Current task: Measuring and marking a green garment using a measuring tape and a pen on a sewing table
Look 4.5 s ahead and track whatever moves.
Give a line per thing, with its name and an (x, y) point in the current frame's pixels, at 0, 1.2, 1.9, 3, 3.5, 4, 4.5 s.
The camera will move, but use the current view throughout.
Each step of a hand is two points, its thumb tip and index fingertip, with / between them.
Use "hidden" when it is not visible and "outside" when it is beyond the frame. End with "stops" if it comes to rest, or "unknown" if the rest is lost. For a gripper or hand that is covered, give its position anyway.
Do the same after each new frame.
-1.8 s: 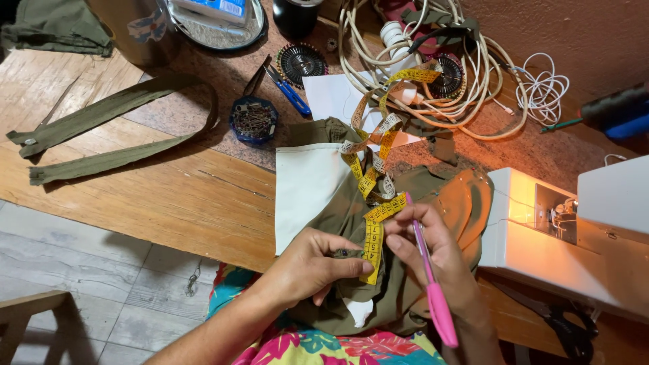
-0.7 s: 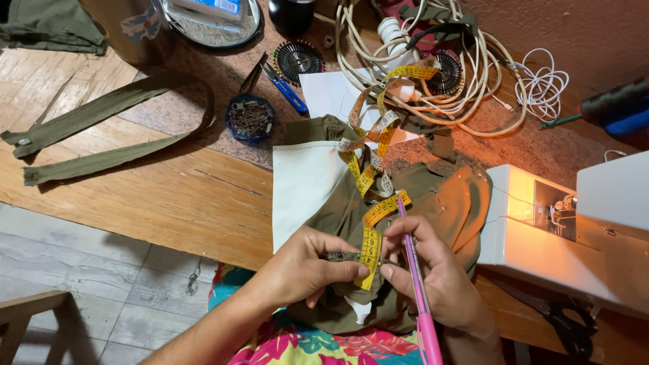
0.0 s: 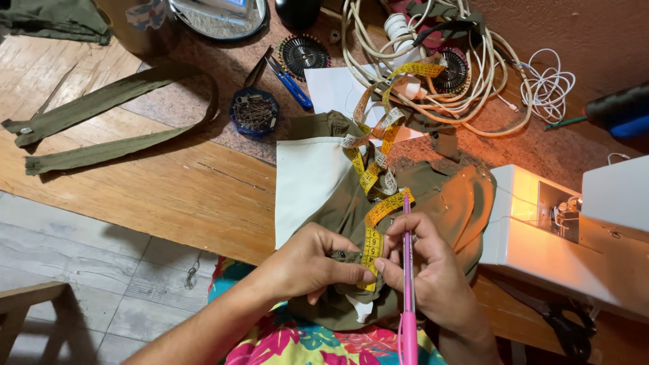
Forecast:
pink pen: (408, 289) (406, 283) (446, 308) (435, 311) stops
yellow measuring tape: (369, 178) (368, 178) (364, 179) stops
olive green garment with white pocket lining: (390, 231) (391, 232) (385, 236) (378, 238) stops
left hand: (375, 273)/(360, 281) (376, 272)/(361, 279) (363, 261)/(351, 272) (354, 258)/(346, 262) stops
right hand: (377, 264)/(390, 236) (378, 260)/(393, 232) (425, 302)/(396, 272) (368, 289)/(369, 283) stops

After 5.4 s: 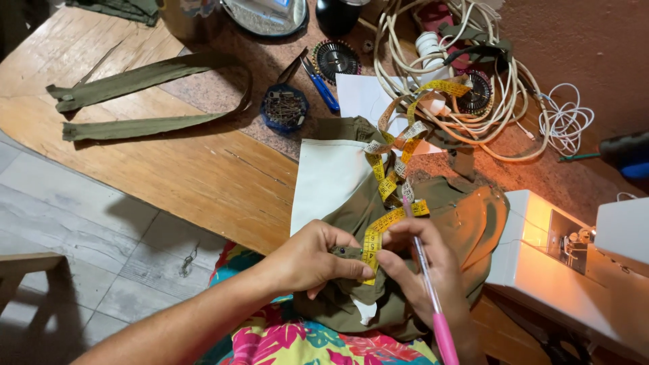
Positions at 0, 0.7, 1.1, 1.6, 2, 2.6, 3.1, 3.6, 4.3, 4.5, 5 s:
pink pen: (430, 287) (457, 288) (403, 286) (432, 284) (460, 279) (400, 279) (401, 276) stops
olive green garment with white pocket lining: (401, 243) (407, 238) (399, 234) (387, 242) (382, 241) (385, 244) stops
left hand: (374, 271)/(365, 272) (325, 263)/(331, 260) (306, 301)/(306, 283) (331, 293)/(327, 279) (332, 297)/(327, 278) (332, 269)/(332, 267) (327, 261)/(334, 260) (346, 276)/(334, 271) stops
right hand: (382, 254)/(391, 235) (399, 268)/(410, 242) (356, 282)/(370, 253) (386, 272)/(398, 256) (406, 266)/(424, 253) (349, 258)/(363, 244) (346, 261)/(360, 237) (346, 258)/(364, 230) (346, 259)/(362, 227) (358, 254)/(368, 221) (356, 259)/(368, 223)

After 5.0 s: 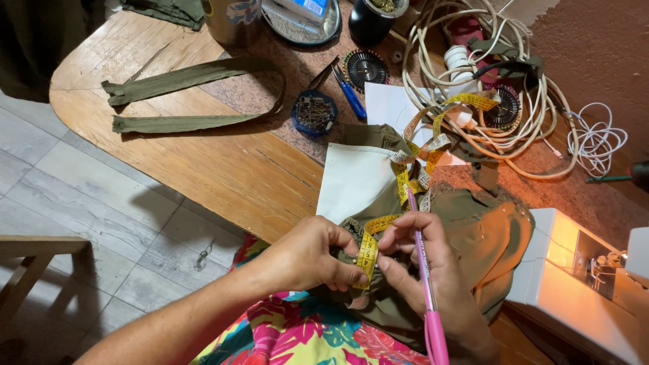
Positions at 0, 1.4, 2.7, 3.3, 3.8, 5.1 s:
pink pen: (425, 279) (409, 281) (513, 305) (448, 336) (433, 335) (425, 338)
left hand: (371, 280)/(356, 274) (365, 284)/(349, 282) (367, 278)/(346, 275) (365, 279)/(346, 278) stops
right hand: (380, 262)/(394, 228) (370, 274)/(389, 231) (449, 253)/(430, 235) (390, 310)/(389, 302) (384, 313)/(384, 303) (381, 314)/(382, 307)

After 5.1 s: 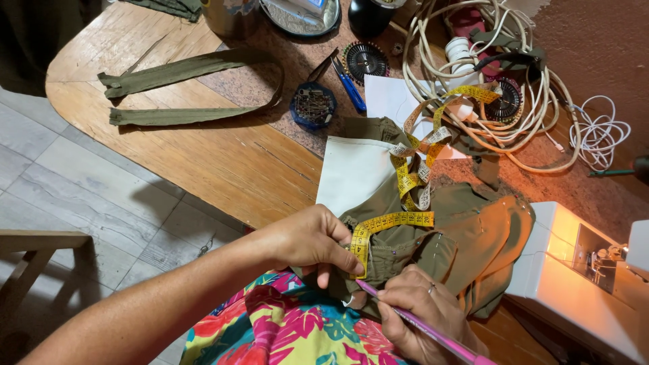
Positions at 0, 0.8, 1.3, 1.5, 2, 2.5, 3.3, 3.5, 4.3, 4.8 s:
pink pen: (426, 327) (426, 329) (431, 331) (433, 330) (531, 283) (352, 225) (394, 196) (385, 208) (373, 213) (372, 212)
olive green garment with white pocket lining: (413, 243) (413, 244) (413, 245) (414, 245) (411, 243) (444, 220) (403, 263) (403, 263) (437, 216) (435, 222)
left hand: (365, 271)/(348, 271) (366, 272)/(348, 272) (367, 272)/(350, 272) (365, 272)/(348, 272) (361, 270)/(348, 272) (356, 277)/(352, 272) (332, 266)/(335, 261) (334, 286)/(333, 267) (353, 270)/(351, 273) (353, 266)/(347, 266)
right hand: (382, 304)/(383, 297) (382, 307)/(383, 298) (384, 307)/(385, 299) (386, 307)/(386, 299) (444, 281)/(434, 292) (359, 248)/(366, 243) (387, 234)/(386, 226) (386, 240)/(389, 241) (359, 249)/(368, 249) (358, 247)/(366, 251)

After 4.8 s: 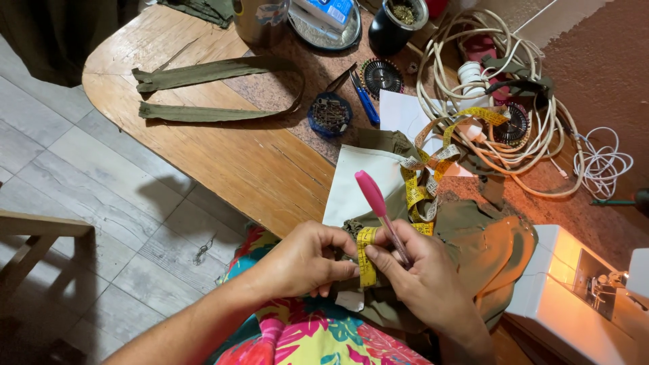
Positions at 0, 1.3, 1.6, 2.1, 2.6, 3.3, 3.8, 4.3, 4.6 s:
pink pen: (383, 218) (359, 223) (359, 223) (358, 224) (366, 230) (363, 231) (362, 236) (500, 242) (516, 318)
olive green garment with white pocket lining: (444, 231) (435, 247) (435, 248) (437, 249) (440, 250) (440, 250) (437, 249) (410, 253) (412, 253)
left hand: (361, 269)/(355, 269) (362, 283)/(357, 277) (362, 279)/(356, 277) (363, 277)/(354, 276) (363, 277)/(348, 278) (363, 278)/(335, 272) (362, 277)/(324, 265) (363, 270)/(335, 266) (363, 267)/(332, 259)
right hand: (368, 250)/(375, 255) (360, 256)/(365, 260) (360, 255)/(364, 258) (361, 254)/(366, 256) (368, 270)/(377, 256) (365, 268)/(376, 259) (367, 278)/(380, 263) (450, 263)/(436, 277) (448, 321)/(422, 313)

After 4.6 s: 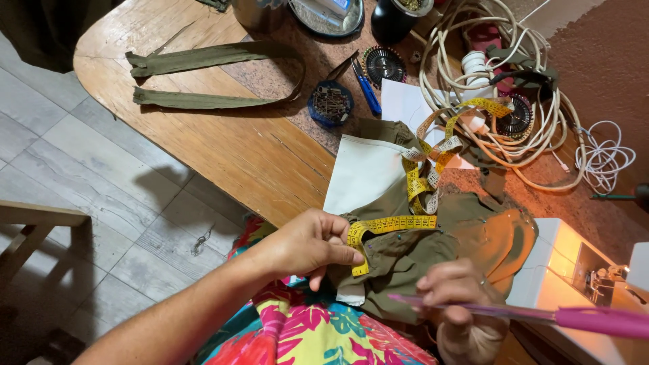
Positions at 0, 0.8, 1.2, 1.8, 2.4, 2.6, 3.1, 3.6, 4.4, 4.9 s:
pink pen: (522, 313) (458, 324) (448, 325) (438, 324) (435, 325) (433, 325) (429, 325) (433, 324) (537, 253) (453, 212)
left hand: (365, 260)/(333, 252) (362, 259)/(336, 255) (362, 259)/(333, 253) (361, 258)/(333, 253) (361, 258)/(335, 255) (361, 259)/(334, 254) (361, 259)/(337, 256) (362, 258)/(335, 253) (356, 260)/(329, 253) (328, 240)/(322, 244)
right hand: (453, 315)/(425, 307) (388, 295)/(382, 289) (387, 298)/(381, 292) (386, 299)/(383, 294) (384, 300)/(381, 297) (382, 301)/(379, 296) (383, 302)/(379, 297) (384, 300)/(380, 297) (462, 255)/(440, 263) (426, 250)/(435, 227)

